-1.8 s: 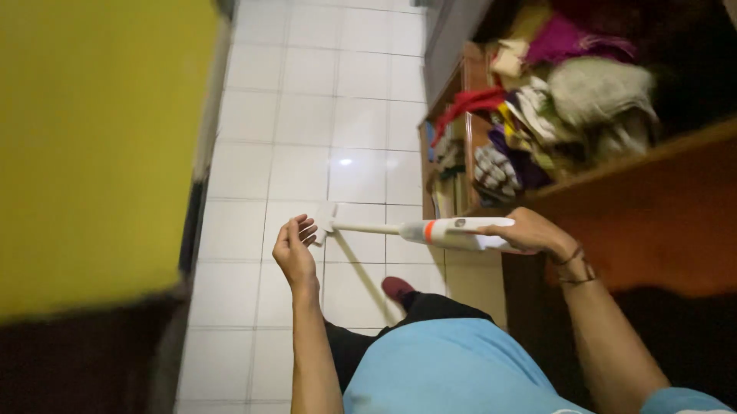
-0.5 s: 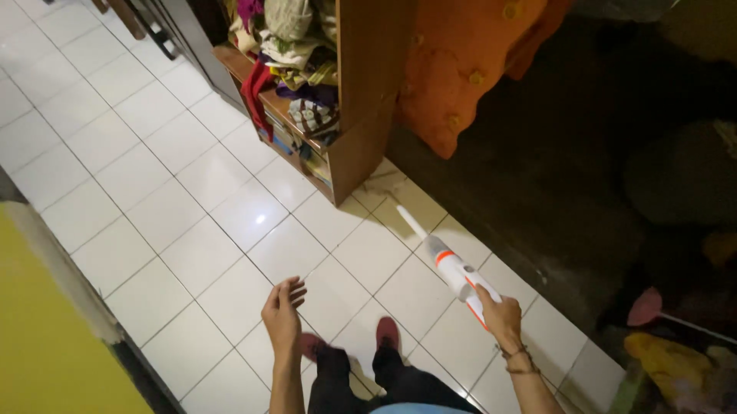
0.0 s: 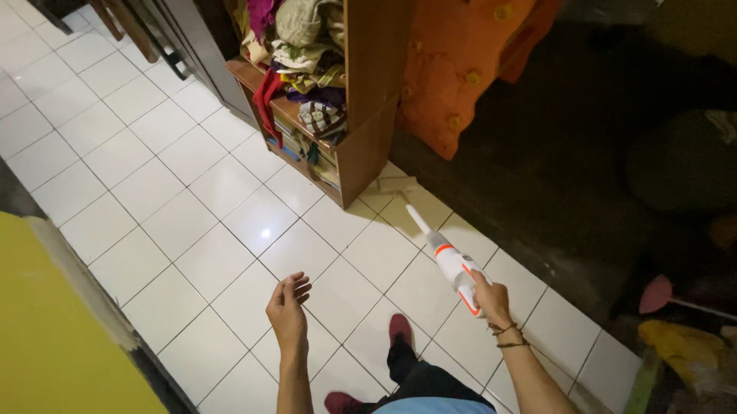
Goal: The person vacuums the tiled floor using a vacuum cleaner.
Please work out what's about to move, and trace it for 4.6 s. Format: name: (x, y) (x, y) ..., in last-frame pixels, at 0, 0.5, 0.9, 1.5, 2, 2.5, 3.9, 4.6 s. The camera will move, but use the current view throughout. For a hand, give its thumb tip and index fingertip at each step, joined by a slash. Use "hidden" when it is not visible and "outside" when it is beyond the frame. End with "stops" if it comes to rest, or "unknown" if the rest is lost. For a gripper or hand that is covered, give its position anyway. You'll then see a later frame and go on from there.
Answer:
white and orange stick vacuum cleaner: (439, 245) (407, 327) (397, 332) (378, 274) (446, 320) (419, 294) (401, 312) (400, 372)
left hand: (287, 278)/(303, 273) (227, 349)/(247, 340) (229, 385)/(250, 371) (270, 412)/(286, 394) (325, 373)/(339, 361) (303, 397)/(317, 382) outside/(326, 409) outside
right hand: (473, 273)/(476, 296) (459, 356)/(472, 381) (449, 349)/(470, 369) (416, 280)/(428, 293) (504, 335)/(514, 353) (467, 305)/(481, 324) (445, 310)/(459, 325) (452, 383)/(473, 402)

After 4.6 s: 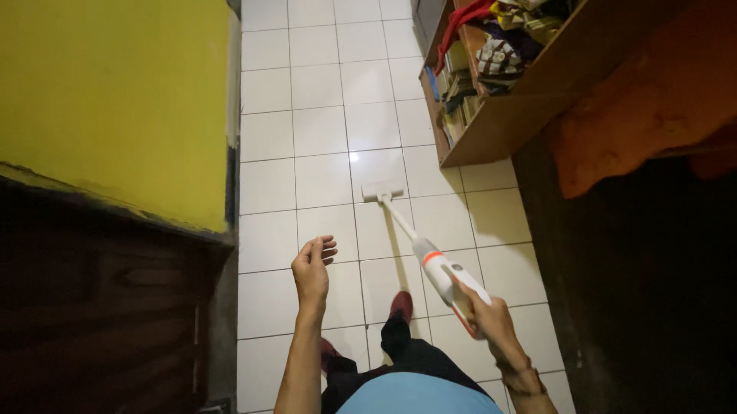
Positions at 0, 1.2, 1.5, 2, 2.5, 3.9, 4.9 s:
white and orange stick vacuum cleaner: (428, 253) (391, 277) (375, 257) (344, 205) (333, 272) (295, 259) (247, 264)
left hand: (317, 240)/(332, 240) (217, 284)/(238, 279) (218, 281)/(239, 277) (185, 279)/(206, 274) (189, 273)/(212, 270) (151, 294)/(175, 288) outside
right hand: (463, 287)/(469, 312) (430, 313)/(427, 325) (410, 295)/(408, 308) (365, 233)/(369, 250) (366, 316)/(366, 330) (321, 292)/(329, 296) (282, 286)/(290, 298)

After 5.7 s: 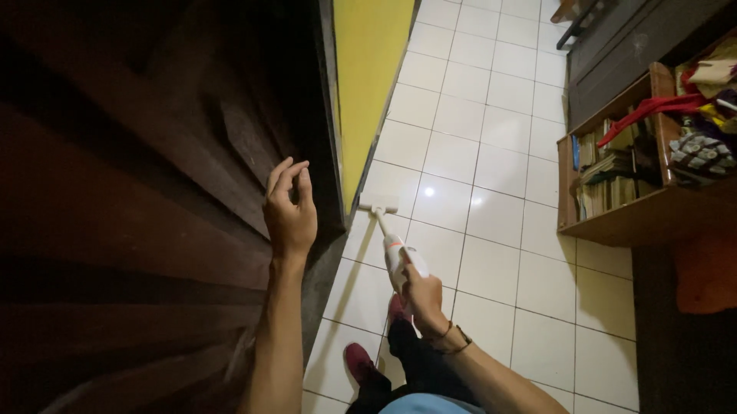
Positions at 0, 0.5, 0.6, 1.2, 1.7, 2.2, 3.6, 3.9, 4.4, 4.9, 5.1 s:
white and orange stick vacuum cleaner: (394, 244) (385, 209) (388, 198) (444, 266) (449, 215) (488, 280) (530, 267) (553, 266) (590, 313) (611, 288) (631, 309)
left hand: (302, 172)/(307, 164) (292, 182)/(296, 174) (291, 183)/(296, 175) (326, 209)/(332, 205) (340, 208)/(347, 204) (370, 214)/(376, 211) (388, 231)/(395, 228) (443, 235)/(446, 233) (555, 244)/(553, 244) (532, 252)/(528, 253) (535, 248)/(531, 248)
right hand: (408, 267)/(403, 281) (378, 226)/(377, 239) (382, 212)/(380, 225) (472, 302)/(467, 312) (456, 224)/(451, 253) (520, 327)/(511, 340) (554, 302)/(545, 318) (583, 304)/(576, 317) (622, 369)/(611, 386) (638, 334)/(627, 348) (669, 363)/(657, 371)

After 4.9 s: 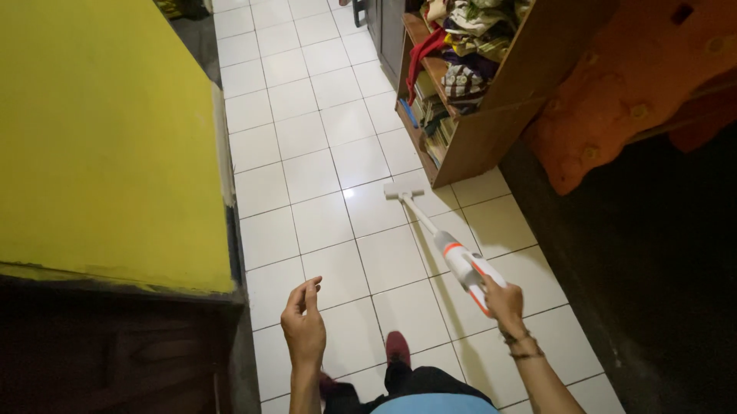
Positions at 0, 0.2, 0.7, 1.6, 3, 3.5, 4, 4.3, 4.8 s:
white and orange stick vacuum cleaner: (448, 245) (467, 257) (462, 222) (424, 149) (436, 141) (410, 157) (383, 181) (391, 183) (356, 154)
left hand: (310, 284)/(320, 280) (311, 278)/(321, 273) (320, 248)/(329, 244) (302, 175)/(312, 177) (342, 115)/(352, 118) (285, 143)/(300, 144) (252, 168)/(269, 167) (278, 160)/(294, 161) (237, 177)/(253, 177)
right hand: (483, 276)/(483, 291) (510, 290)/(508, 301) (499, 247)/(497, 258) (447, 163)/(452, 175) (468, 164)/(472, 177) (444, 175)/(447, 190) (424, 199)/(425, 212) (434, 203)/(435, 216) (377, 169)/(381, 183)

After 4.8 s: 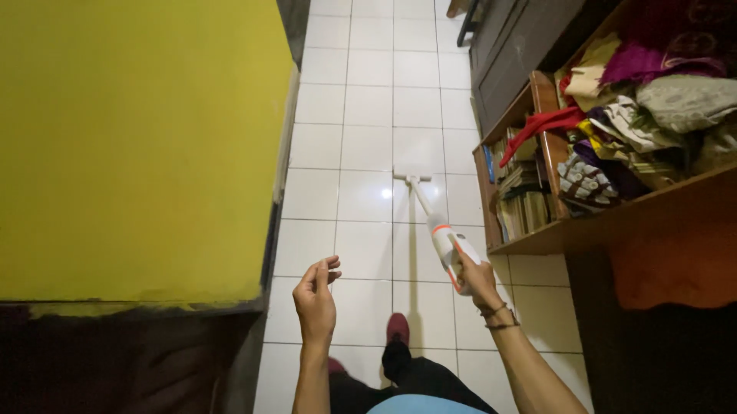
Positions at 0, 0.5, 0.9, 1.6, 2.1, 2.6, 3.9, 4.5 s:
white and orange stick vacuum cleaner: (440, 227) (408, 296) (401, 281) (361, 265) (345, 294) (336, 236) (301, 244) (269, 303)
left hand: (322, 262)/(337, 258) (253, 276)/(275, 273) (250, 278)/(274, 274) (203, 297)/(228, 291) (183, 322)/(208, 311) (149, 317)/(174, 306) (98, 375)/(127, 357) (104, 386)/(133, 370)
right hand: (460, 253)/(459, 268) (445, 347)/(441, 359) (434, 324)/(432, 337) (379, 288)/(381, 302) (371, 329)/(373, 341) (345, 255)/(353, 278) (308, 250)/(317, 267) (281, 328)/(284, 342)

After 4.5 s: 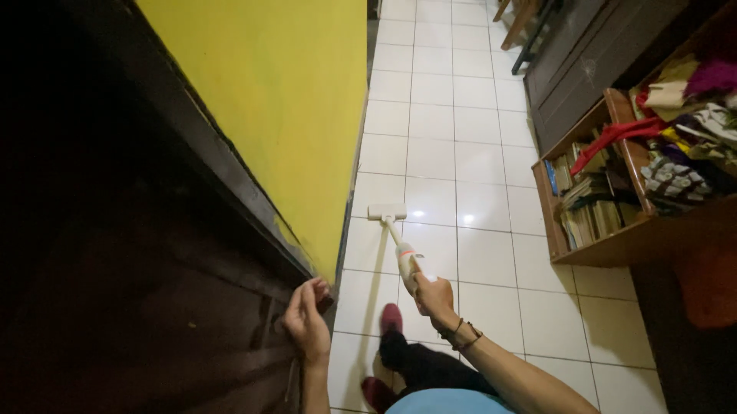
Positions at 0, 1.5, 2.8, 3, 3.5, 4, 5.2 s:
white and orange stick vacuum cleaner: (405, 252) (371, 184) (408, 204) (418, 215) (439, 203) (494, 295) (586, 233)
left hand: (304, 283)/(320, 278) (322, 161)/(320, 158) (314, 156)/(321, 161) (314, 153)/(322, 158) (312, 157)/(318, 164) (318, 171)/(313, 175) (472, 200)/(479, 203)
right hand: (417, 274)/(416, 289) (363, 207)/(365, 214) (417, 222)/(412, 233) (433, 242)/(429, 253) (456, 229)/(454, 245) (522, 347)/(523, 343) (626, 269)/(619, 281)

